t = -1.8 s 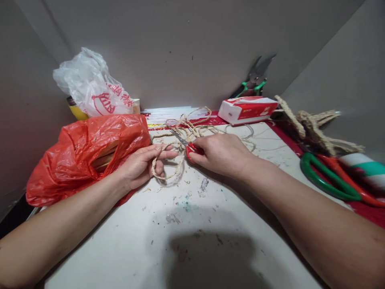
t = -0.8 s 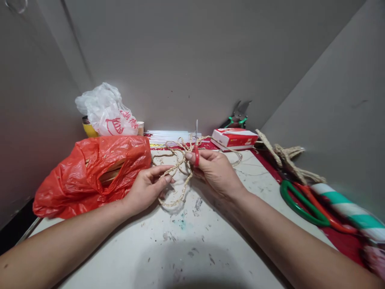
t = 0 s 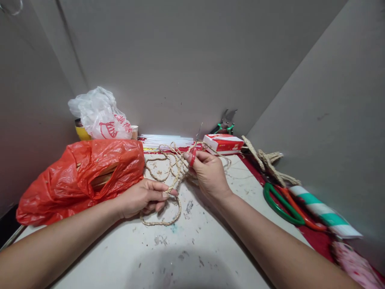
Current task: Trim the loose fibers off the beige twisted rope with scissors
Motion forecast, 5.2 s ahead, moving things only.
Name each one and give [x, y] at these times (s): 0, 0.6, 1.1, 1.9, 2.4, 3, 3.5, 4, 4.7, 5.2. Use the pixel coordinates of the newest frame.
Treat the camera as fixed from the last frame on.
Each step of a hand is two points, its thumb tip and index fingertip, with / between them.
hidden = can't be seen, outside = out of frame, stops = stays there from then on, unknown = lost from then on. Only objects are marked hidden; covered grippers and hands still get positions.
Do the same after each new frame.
small red-handled scissors: [194, 150] [192, 151] [187, 154] [168, 176] stops
beige twisted rope: [179, 172] [176, 164] [166, 164] [156, 162] [157, 161] [157, 160] [158, 161] stops
left hand: [170, 195]/[178, 196] [167, 180]/[170, 173] [159, 173]/[162, 172] [153, 168]/[156, 165] [153, 169]/[156, 165] [154, 170]/[156, 164] [153, 171]/[156, 163] [154, 170]/[155, 165] [156, 172]/[156, 168] [157, 172]/[154, 168]
right hand: [183, 156]/[190, 164] [181, 158]/[188, 166] [177, 160]/[189, 172] [170, 182]/[179, 179] [170, 180]/[180, 178] [171, 182]/[182, 181] stops

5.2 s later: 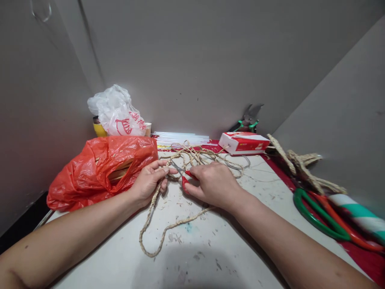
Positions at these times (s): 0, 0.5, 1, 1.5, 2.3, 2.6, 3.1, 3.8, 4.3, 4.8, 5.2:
small red-handled scissors: [183, 174] [183, 175] [184, 173] [182, 175] [187, 169] [184, 173] [187, 170] [193, 160] [215, 147] [174, 185] [172, 190]
beige twisted rope: [172, 161] [170, 161] [170, 160] [170, 161] [174, 167] [172, 162] [173, 165] [178, 161] [191, 166] [182, 167] [177, 166]
left hand: [171, 169]/[168, 165] [170, 168]/[169, 163] [169, 167]/[167, 161] [169, 168]/[168, 163] [172, 173]/[173, 168] [171, 169]/[169, 166] [172, 172]/[173, 166] [172, 172]/[171, 167] [180, 186]/[182, 182] [177, 177]/[175, 173] [176, 175]/[172, 174]
right hand: [187, 181]/[195, 180] [185, 182]/[195, 178] [187, 177]/[195, 180] [184, 181]/[193, 180] [190, 174]/[196, 178] [187, 180]/[196, 182] [191, 175]/[197, 180] [194, 167]/[202, 176] [199, 153]/[207, 163] [181, 190]/[183, 196] [178, 195]/[181, 200]

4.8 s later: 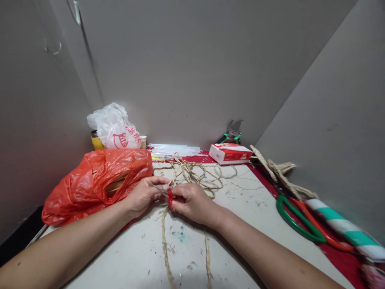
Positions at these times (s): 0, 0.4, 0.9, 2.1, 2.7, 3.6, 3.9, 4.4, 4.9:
small red-handled scissors: [168, 195] [166, 201] [174, 183] [174, 185] [175, 183] [191, 165] [189, 167] [187, 169] [178, 183]
beige twisted rope: [174, 178] [170, 177] [167, 174] [165, 169] [164, 168] [178, 182] [176, 182] [175, 182] [164, 170]
left hand: [170, 188]/[169, 184] [169, 185]/[166, 184] [164, 179]/[163, 179] [161, 176]/[160, 173] [162, 176]/[163, 173] [177, 196]/[175, 199] [179, 200]/[179, 196] [175, 191]/[176, 193] [163, 178]/[166, 174]
right hand: [175, 201]/[176, 206] [172, 205]/[174, 210] [177, 191]/[180, 196] [177, 191]/[182, 193] [178, 189]/[184, 192] [182, 170]/[188, 180] [179, 173]/[183, 182] [178, 176]/[186, 185] [181, 191]/[184, 189]

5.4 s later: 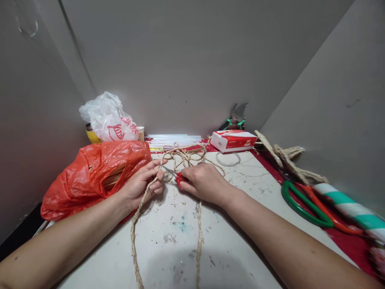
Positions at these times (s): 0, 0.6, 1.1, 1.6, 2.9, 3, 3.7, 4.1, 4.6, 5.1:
small red-handled scissors: [176, 176] [178, 175] [178, 175] [178, 174] [203, 149] [200, 149] [188, 156] [192, 155] [174, 173] [175, 174]
beige twisted rope: [163, 161] [163, 164] [164, 169] [164, 170] [186, 175] [184, 174] [183, 179] [172, 164] [164, 161] [162, 160]
left hand: [161, 170]/[165, 162] [165, 171]/[162, 168] [165, 172]/[162, 169] [164, 171]/[162, 169] [174, 198]/[174, 195] [174, 195]/[177, 187] [181, 191]/[183, 195] [166, 173]/[165, 171] [161, 170]/[160, 167] [160, 169]/[159, 165]
right hand: [180, 182]/[187, 183] [182, 182]/[189, 182] [181, 181]/[189, 180] [181, 180]/[189, 180] [189, 151]/[190, 154] [187, 154]/[190, 157] [179, 162]/[186, 168] [180, 160]/[187, 171] [177, 182]/[185, 178] [179, 181]/[186, 181]

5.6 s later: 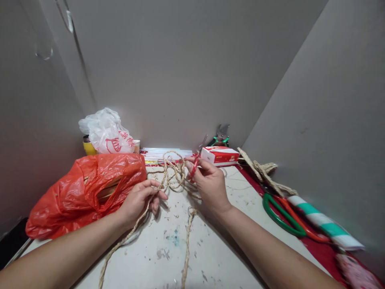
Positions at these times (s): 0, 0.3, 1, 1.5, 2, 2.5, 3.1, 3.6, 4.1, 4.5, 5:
small red-handled scissors: [197, 162] [189, 162] [186, 165] [175, 181] [173, 186] [173, 185] [172, 187] stops
beige twisted rope: [168, 175] [173, 177] [172, 181] [159, 176] stops
left hand: [159, 190]/[159, 187] [166, 196]/[165, 195] [170, 198]/[174, 197] [160, 186]/[162, 180] [161, 185]/[160, 183] [160, 185]/[159, 184] [160, 185]/[159, 185] [159, 183]/[157, 181] stops
right hand: [186, 164]/[185, 163] [180, 165]/[181, 169] [182, 170]/[193, 179] [179, 186]/[183, 188] [176, 193]/[181, 189] [176, 192]/[182, 188] [175, 195]/[182, 191] stops

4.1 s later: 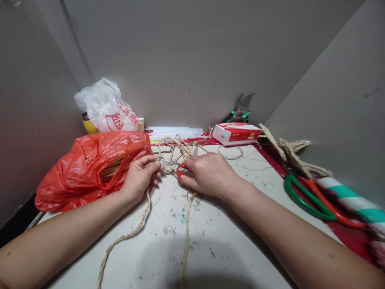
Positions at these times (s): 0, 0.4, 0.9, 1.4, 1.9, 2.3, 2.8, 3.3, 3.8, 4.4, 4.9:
small red-handled scissors: [177, 168] [177, 168] [178, 167] [177, 167] [177, 167] [177, 166] [178, 167] [179, 164] [179, 167] [178, 170] [176, 176]
right hand: [181, 174]/[189, 172] [181, 174]/[191, 174] [181, 173]/[190, 173] [182, 172]/[190, 175] [181, 173]/[187, 171] [182, 172]/[189, 174] [182, 174]/[191, 175] [183, 169]/[191, 173] [183, 173]/[190, 173] [182, 175]/[189, 175] [182, 182]/[188, 178]

